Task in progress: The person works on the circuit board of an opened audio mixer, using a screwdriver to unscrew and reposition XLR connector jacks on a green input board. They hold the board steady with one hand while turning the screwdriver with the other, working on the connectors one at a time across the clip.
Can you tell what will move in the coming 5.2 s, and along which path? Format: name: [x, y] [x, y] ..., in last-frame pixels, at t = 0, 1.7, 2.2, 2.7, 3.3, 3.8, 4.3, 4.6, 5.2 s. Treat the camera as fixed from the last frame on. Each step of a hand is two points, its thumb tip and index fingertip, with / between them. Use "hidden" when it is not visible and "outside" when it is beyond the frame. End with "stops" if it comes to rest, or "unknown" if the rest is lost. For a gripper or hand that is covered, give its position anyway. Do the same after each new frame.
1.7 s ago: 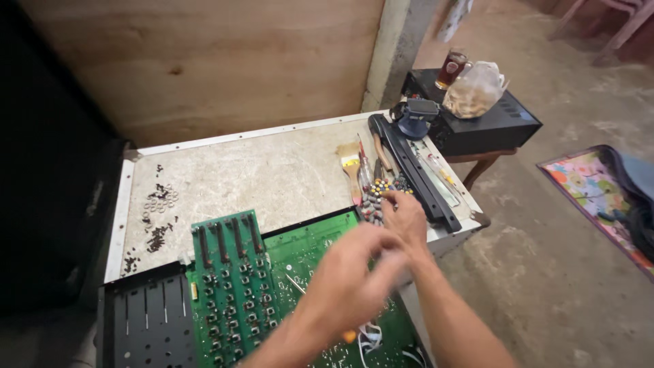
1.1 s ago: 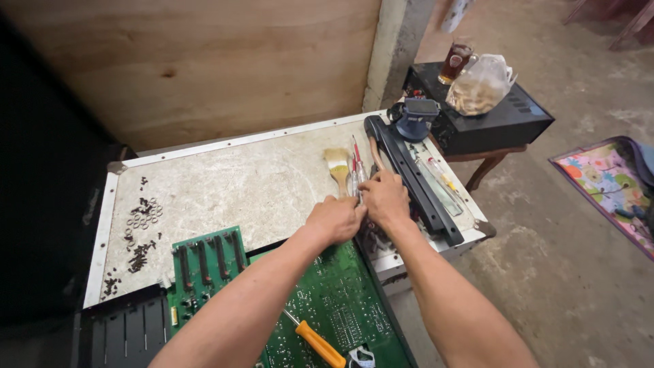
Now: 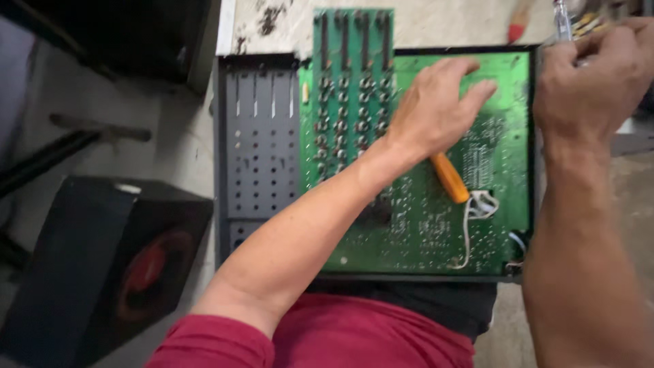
clear tester screwdriver with red cap: [563, 22] [397, 108] [393, 117] [410, 141] [437, 242] [445, 220] [448, 214] [436, 219] [464, 218]
left hand: [498, 79]/[478, 60] [366, 43]/[385, 58] [344, 50]/[372, 73] [342, 109]/[361, 122] [367, 228]/[380, 247] [329, 211]/[310, 184] [325, 211]/[315, 188] [324, 211]/[314, 189] [331, 226]/[303, 191]

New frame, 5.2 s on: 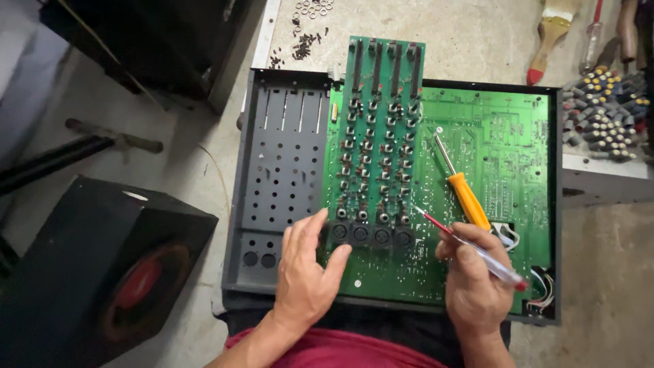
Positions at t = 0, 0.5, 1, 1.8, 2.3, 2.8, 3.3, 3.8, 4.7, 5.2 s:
clear tester screwdriver with red cap: [478, 254] [472, 231] [483, 239] [478, 243] [478, 243] [480, 244] [476, 235] [476, 236] [451, 259] [503, 255]
left hand: [346, 248]/[322, 210] [351, 254]/[325, 211] [353, 258]/[326, 215] [355, 261]/[326, 218] [357, 262]/[327, 219] [359, 264]/[326, 217] [360, 264]/[327, 218] [360, 263]/[328, 218] [363, 248]/[338, 209] [330, 215]/[345, 190]
right hand: [464, 248]/[462, 228] [460, 227]/[457, 216] [457, 231]/[456, 217] [442, 236]/[437, 226] [440, 235]/[434, 227] [442, 235]/[436, 227] [442, 231]/[434, 222] [441, 229]/[432, 222] [428, 234]/[423, 220] [470, 230]/[459, 205]

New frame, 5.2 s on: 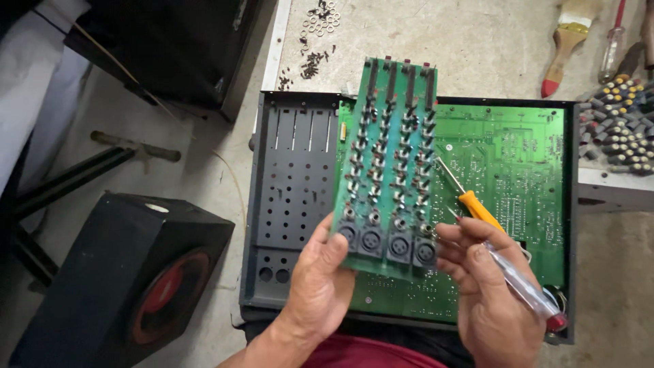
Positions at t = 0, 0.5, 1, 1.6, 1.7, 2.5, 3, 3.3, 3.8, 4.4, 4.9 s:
narrow green input board with XLR jacks: [391, 167] [376, 163] stops
clear tester screwdriver with red cap: [511, 275] [505, 268] [482, 265] [462, 259] [462, 259] [465, 250] stops
left hand: [336, 236]/[352, 208] [301, 203]/[339, 189] [311, 223]/[334, 209] [320, 239]/[341, 225] [320, 240]/[341, 226] [321, 240]/[342, 226] [325, 240]/[347, 229] [323, 237]/[344, 224] [323, 237]/[344, 223] [324, 237]/[344, 222] [325, 238]/[347, 227]
right hand: [477, 249]/[467, 223] [481, 253]/[475, 234] [444, 250]/[449, 237] [422, 246]/[421, 235] [421, 246]/[420, 237] [421, 242]/[418, 235] [419, 243]/[415, 235] [429, 241]/[426, 233] [424, 244]/[421, 237] stops

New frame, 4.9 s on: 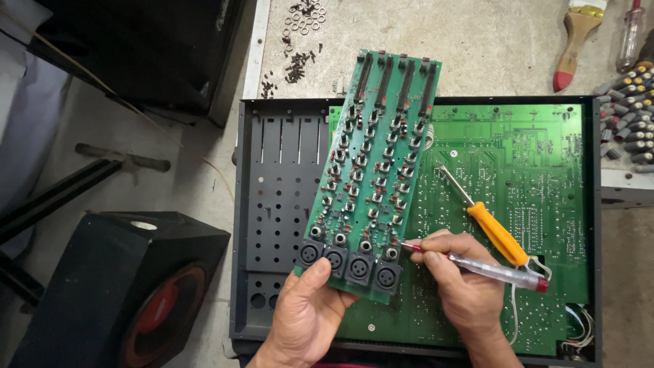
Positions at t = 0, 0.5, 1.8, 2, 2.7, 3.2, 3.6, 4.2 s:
clear tester screwdriver with red cap: [477, 266] [479, 259] [468, 276] [467, 274] [479, 268] [481, 270] [482, 283] [468, 285]
left hand: [322, 260]/[346, 245] [321, 260]/[342, 242] [315, 263]/[340, 248] [315, 262]/[339, 247] [321, 263]/[342, 248] [329, 261]/[354, 263] [329, 266]/[347, 298] [381, 308]/[376, 308]
right hand: [429, 256]/[427, 248] [434, 252]/[430, 243] [419, 263]/[414, 255] [417, 260]/[412, 252] [430, 258]/[429, 248] [441, 258]/[441, 246] [438, 264]/[441, 256] [427, 260]/[429, 253]

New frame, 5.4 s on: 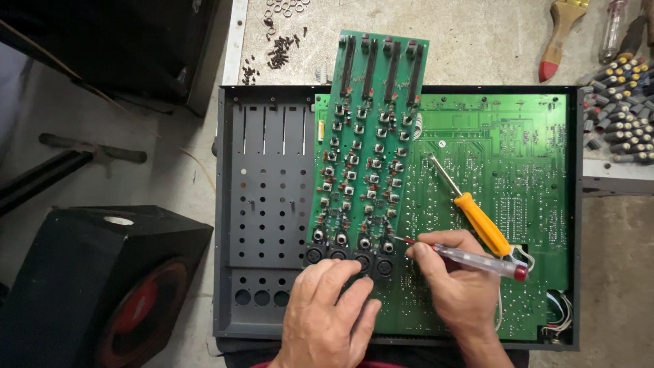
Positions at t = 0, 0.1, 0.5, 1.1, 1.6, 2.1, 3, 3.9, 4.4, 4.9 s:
clear tester screwdriver with red cap: [467, 259] [467, 259] [469, 255] [470, 265] [458, 282] [379, 282] [447, 309] [436, 285] [451, 268] [450, 259]
left hand: [375, 304]/[368, 279] [376, 304]/[368, 279] [376, 302]/[368, 277] [368, 300]/[358, 276] [297, 278]/[301, 265] [327, 286]/[326, 272] [335, 256]/[358, 251] [345, 260]/[366, 252] stops
right hand: [422, 248]/[425, 239] [422, 248]/[426, 240] [425, 245]/[429, 235] [426, 248]/[434, 238] [423, 263]/[426, 244] [362, 282]/[372, 263] [401, 292]/[412, 257] [405, 264]/[413, 250] [415, 255]/[420, 241] [414, 251]/[417, 238]

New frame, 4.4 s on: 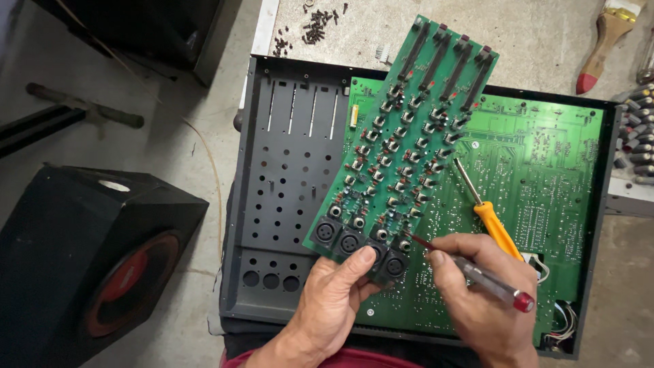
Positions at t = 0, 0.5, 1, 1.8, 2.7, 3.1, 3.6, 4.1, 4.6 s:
clear tester screwdriver with red cap: [471, 270] [471, 261] [479, 268] [486, 252] [474, 245] [477, 263] [466, 270] [491, 261] [480, 263]
right hand: [435, 253]/[441, 240] [435, 249]/[438, 237] [442, 253]/[446, 241] [451, 234]/[452, 238] [434, 231]/[438, 234] [439, 246]/[442, 238] [430, 255]/[433, 243] [454, 247]/[459, 233] [447, 255]/[449, 243]

